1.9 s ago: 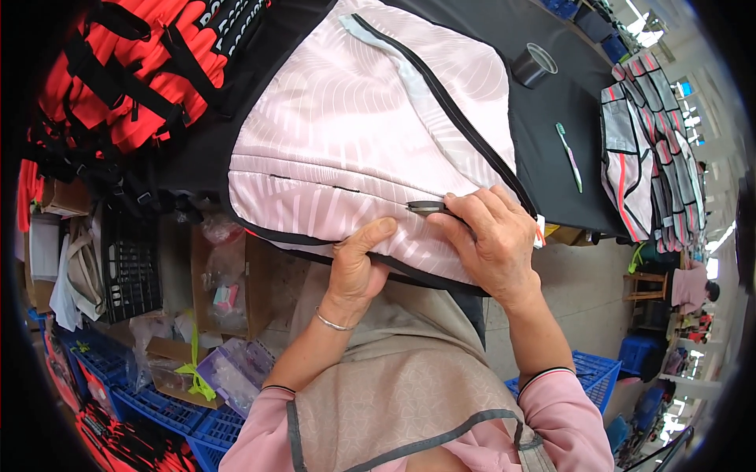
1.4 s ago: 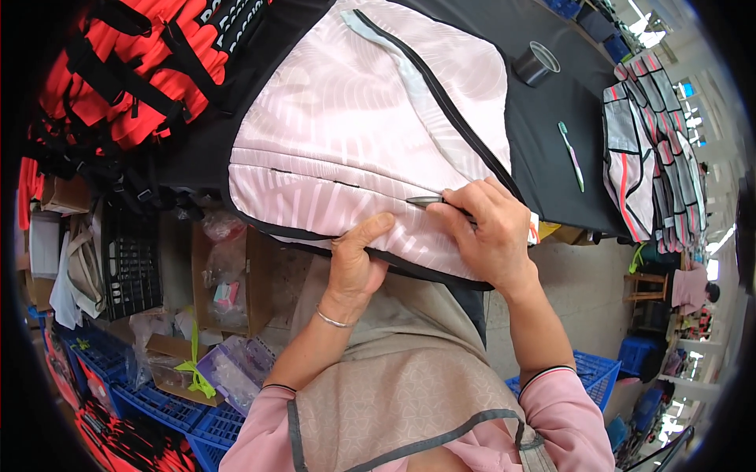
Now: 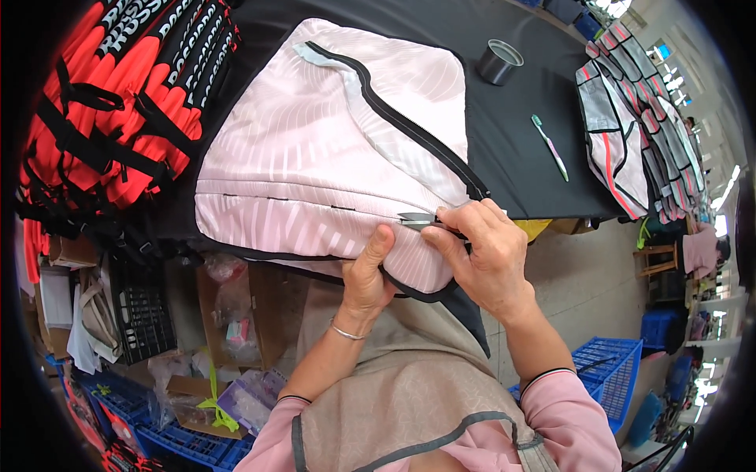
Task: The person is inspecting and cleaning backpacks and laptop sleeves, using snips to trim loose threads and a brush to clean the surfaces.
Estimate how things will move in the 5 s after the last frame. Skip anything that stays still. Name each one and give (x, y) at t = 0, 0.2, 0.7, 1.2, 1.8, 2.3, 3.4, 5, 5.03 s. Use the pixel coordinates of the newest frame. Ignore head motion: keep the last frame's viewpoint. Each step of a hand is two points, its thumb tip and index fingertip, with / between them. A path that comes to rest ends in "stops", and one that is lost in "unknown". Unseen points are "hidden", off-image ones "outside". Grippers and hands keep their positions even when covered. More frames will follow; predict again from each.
pink patterned backpack: (343, 153) (340, 155) (338, 155) (336, 154) (335, 149) (349, 154) (357, 171) (349, 185) (349, 182)
thread snips with orange cord: (428, 221) (429, 222) (435, 223) (437, 219) (454, 172) (492, 123) (521, 141) stops
green and white toothbrush: (550, 147) (550, 147) (550, 147) (550, 147) (550, 147) (550, 147) (550, 147) (335, 101) (334, 103)
left hand: (375, 227)/(389, 208) (378, 228)/(389, 208) (374, 229)/(386, 205) (374, 228)/(380, 204) (362, 240)/(351, 223) (241, 229)/(257, 231) (335, 200)/(330, 197) (282, 133)/(274, 128) (280, 133)/(276, 126)
right hand: (427, 235)/(447, 225) (429, 234)/(449, 227) (432, 232)/(451, 222) (428, 233)/(447, 218) (426, 180)/(435, 170) (479, 129)/(491, 113) (339, 159)/(331, 142) (353, 114)/(345, 105) (355, 118)/(347, 108)

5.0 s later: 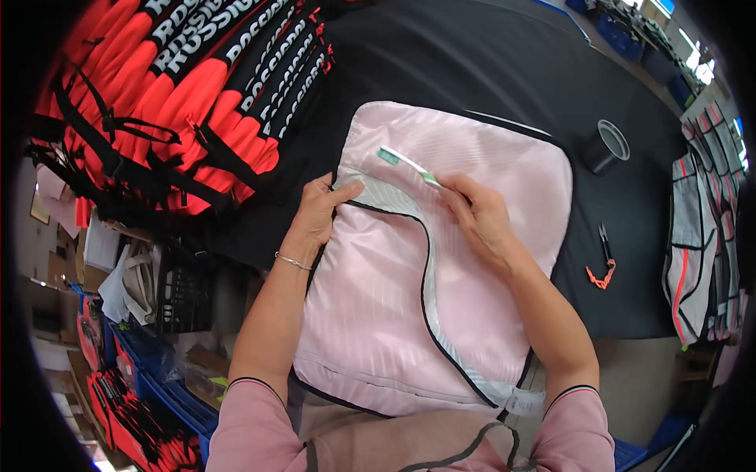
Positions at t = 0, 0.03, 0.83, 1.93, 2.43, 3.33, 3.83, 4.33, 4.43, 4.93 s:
pink patterned backpack: (419, 260) (420, 258) (423, 249) (432, 263) (437, 266) (437, 278) (425, 290) (436, 295) (435, 294) (427, 295)
green and white toothbrush: (423, 173) (421, 176) (397, 177) (459, 281) (450, 256) (469, 359) (490, 380) (507, 377) (508, 374) (531, 383)
left hand: (363, 187)/(356, 175) (360, 187)/(358, 174) (367, 194)/(368, 180) (351, 197)/(343, 160) (404, 262)/(408, 264) (398, 272)/(407, 271) (418, 359)/(435, 358) (443, 389)/(462, 384) (442, 393)/(461, 388) (437, 390)/(456, 387)
right hand: (440, 191)/(434, 178) (441, 195)/(435, 181) (434, 201)/(417, 181) (481, 318)/(469, 283) (465, 303)/(461, 266) (488, 395)/(483, 365) (510, 403)/(499, 378) (535, 400)/(531, 381) (537, 397)/(532, 379) (552, 398)/(544, 382)

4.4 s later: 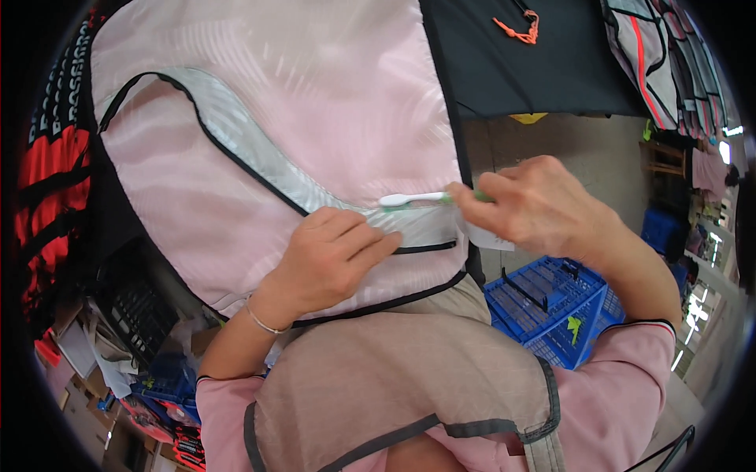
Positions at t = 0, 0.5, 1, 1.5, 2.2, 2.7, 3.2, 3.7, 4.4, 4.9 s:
pink patterned backpack: (289, 136) (280, 143) (272, 144) (278, 124) hidden (249, 76) (252, 110) (279, 106) (292, 102) (292, 107)
green and white toothbrush: (441, 196) (483, 196) (408, 206) outside outside (617, 59) outside outside (216, 29) (209, 10)
left hand: (369, 256)/(388, 238) (363, 254)/(383, 240) (362, 261)/(380, 246) (193, 254)/(174, 236) unknown
right hand: (502, 214)/(483, 190) (525, 207)/(504, 189) (449, 233)/(430, 205) (386, 38)/(414, 1) (547, 16)/(556, 12) (600, 50)/(601, 50) outside (290, 18)/(279, 9) (246, 70)/(230, 32) (230, 58)/(227, 15)

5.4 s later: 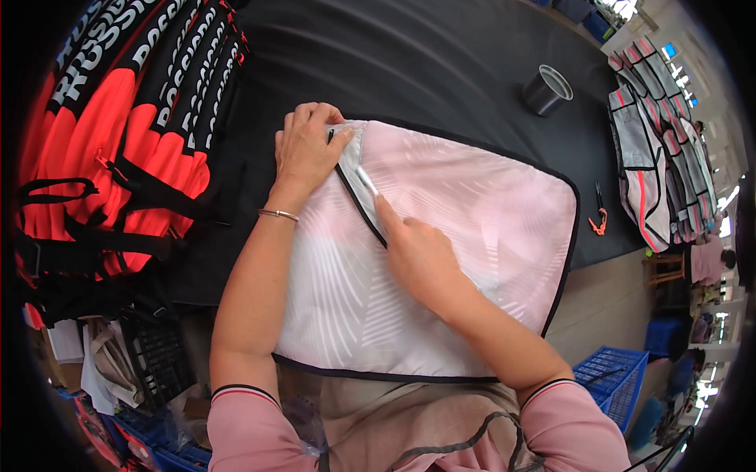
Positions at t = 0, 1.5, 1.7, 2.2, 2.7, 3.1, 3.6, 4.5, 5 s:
pink patterned backpack: (419, 248) (413, 260) (415, 259) (407, 262) (421, 269) (423, 270) (446, 276) (429, 282) (430, 288)
green and white toothbrush: (372, 189) (428, 273) (401, 250) (455, 286) (461, 296) (466, 295) (490, 303) (490, 316) (491, 347)
left hand: (345, 135)/(335, 123) (357, 296)/(369, 284) (359, 295)/(371, 284) (353, 298)/(364, 288) (344, 298)/(356, 288) (335, 290)/(345, 280) (463, 350)/(475, 293) (447, 356)/(462, 349) (456, 358)/(458, 362)
right hand: (400, 240)/(384, 200) (469, 303)/(442, 272) (452, 287)/(423, 255) (498, 310)/(467, 287) (491, 321)/(465, 294) (493, 321)/(474, 295) (510, 323)/(495, 300) (501, 364)/(495, 328) (504, 385)/(499, 350)

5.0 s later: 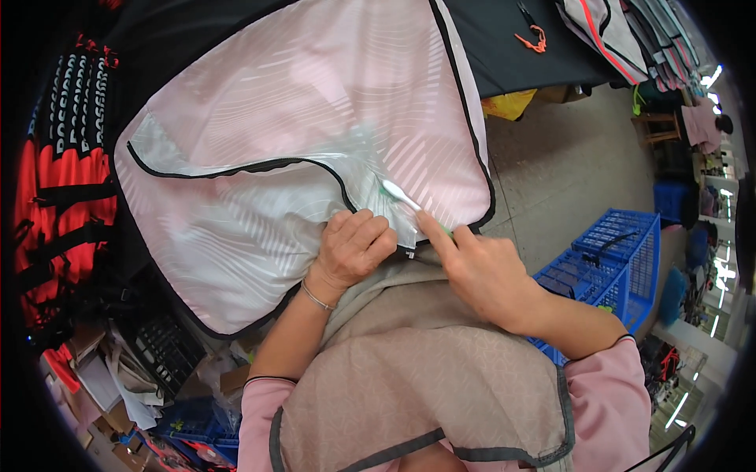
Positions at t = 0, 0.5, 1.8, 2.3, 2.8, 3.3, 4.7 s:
pink patterned backpack: (313, 159) (309, 163) (297, 151) (298, 159) (307, 158) (293, 148) (237, 280)
green and white toothbrush: (419, 210) (429, 233) (444, 240) (405, 205) (413, 216) (487, 46) outside
left hand: (385, 234)/(385, 238) (384, 233)/(377, 244) (374, 231)/(369, 238) (377, 237)/(369, 244) (378, 231)/(371, 239) (368, 260)/(351, 253) (184, 260)/(117, 218)
right hand: (457, 258)/(428, 211) (456, 277)/(439, 230) (483, 278)/(453, 244) (442, 244)/(410, 203) (449, 266)/(424, 219) (515, 95)/(497, 57) (156, 419)/(187, 342)

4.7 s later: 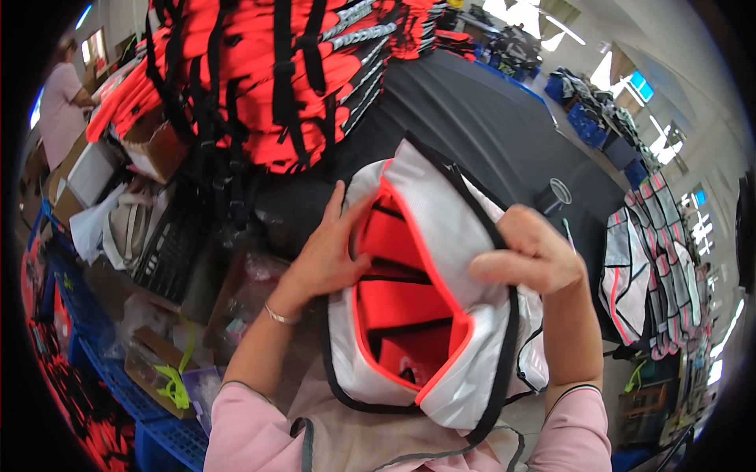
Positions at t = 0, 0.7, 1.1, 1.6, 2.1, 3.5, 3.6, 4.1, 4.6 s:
pink patterned backpack: (425, 289) (487, 248) (522, 243) (529, 225) (440, 240) (448, 246) (442, 257) (445, 235) (450, 234)
left hand: (368, 253)/(367, 190) (418, 300)/(450, 260) (487, 185)/(525, 149) (481, 195)/(507, 176) (417, 359)/(408, 357) (375, 305)/(378, 296) (387, 314)/(379, 316) (352, 285)/(344, 287) (455, 304)/(459, 295)
right hand: (480, 269)/(516, 269) (452, 317)/(457, 298) (510, 268)/(567, 228) (523, 219)/(547, 210) (442, 367)/(438, 362) (533, 282)/(544, 295) (532, 280)/(545, 292) (513, 246)/(522, 264) (467, 239)/(465, 264)

